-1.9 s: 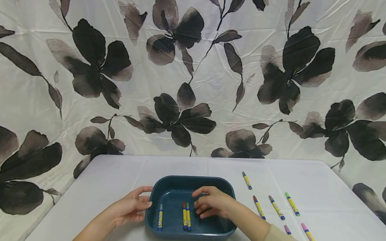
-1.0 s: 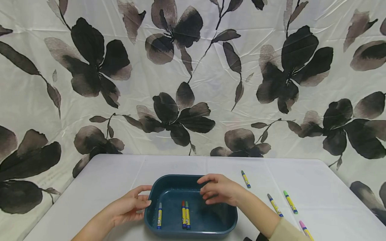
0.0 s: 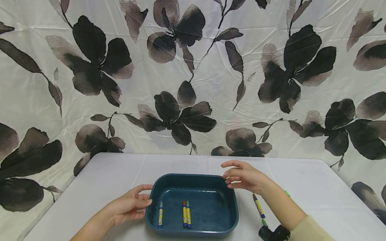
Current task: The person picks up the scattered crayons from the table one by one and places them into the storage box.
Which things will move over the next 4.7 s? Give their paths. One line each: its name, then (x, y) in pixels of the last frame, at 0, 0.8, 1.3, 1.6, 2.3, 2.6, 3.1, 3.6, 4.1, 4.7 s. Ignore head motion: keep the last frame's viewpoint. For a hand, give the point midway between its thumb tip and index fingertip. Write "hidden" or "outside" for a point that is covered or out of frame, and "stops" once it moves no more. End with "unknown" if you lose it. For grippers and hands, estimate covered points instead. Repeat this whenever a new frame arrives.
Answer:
dark green crayon: (247, 178) (247, 178) (247, 178) (247, 178) (247, 178) (247, 179) (246, 179) (241, 177) (234, 176) (223, 178)
right hand: (217, 169) (238, 163) (243, 167) (244, 169) (242, 173) (239, 174) (237, 175) (231, 174) (225, 172) (216, 172)

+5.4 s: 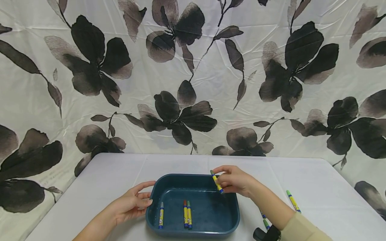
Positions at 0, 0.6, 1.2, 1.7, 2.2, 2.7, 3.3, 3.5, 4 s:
dark green crayon: (217, 182) (209, 188) (202, 198) (198, 208) (197, 212) (194, 215) stops
right hand: (209, 176) (200, 182) (193, 191) (189, 201) (189, 205) (188, 203) (193, 191) (194, 189) (201, 183)

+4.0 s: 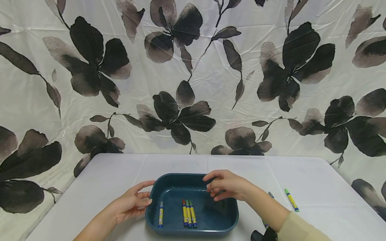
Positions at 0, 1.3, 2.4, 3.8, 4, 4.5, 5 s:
right hand: (200, 182) (225, 174) (251, 171) (281, 179) (282, 182) (284, 191) (279, 194)

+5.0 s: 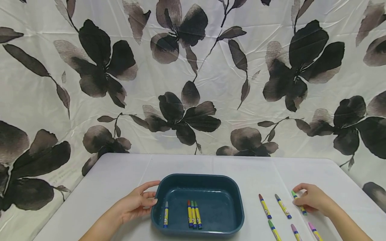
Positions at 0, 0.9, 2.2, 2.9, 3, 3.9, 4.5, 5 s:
light green crayon: (299, 203) (269, 180) (225, 186) (208, 203) (207, 205) (205, 210) stops
right hand: (286, 196) (257, 173) (215, 178) (198, 195) (197, 197) (221, 181) (252, 184) (268, 190)

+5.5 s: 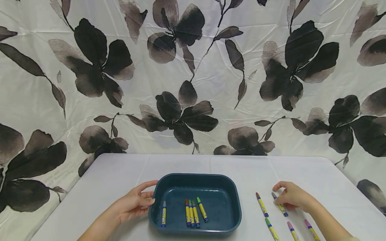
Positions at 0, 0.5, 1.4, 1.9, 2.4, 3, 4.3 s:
gray crayon: (280, 204) (280, 204) (275, 200) (265, 193) (258, 190) (246, 188) (212, 195)
right hand: (267, 196) (266, 197) (263, 192) (253, 185) (245, 181) (234, 178) (202, 187)

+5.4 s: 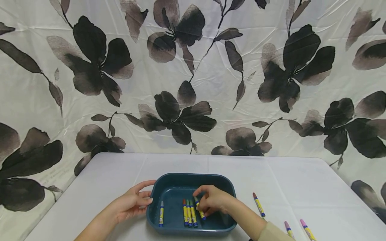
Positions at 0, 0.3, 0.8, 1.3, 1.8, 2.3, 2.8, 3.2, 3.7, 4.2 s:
brown crayon: (259, 205) (259, 205) (259, 205) (259, 205) (259, 205) (259, 205) (259, 204) (260, 204) (259, 191) (252, 185)
right hand: (189, 201) (189, 201) (194, 189) (217, 176) (240, 182) (247, 195) (246, 198) (247, 198) (247, 184) (240, 176)

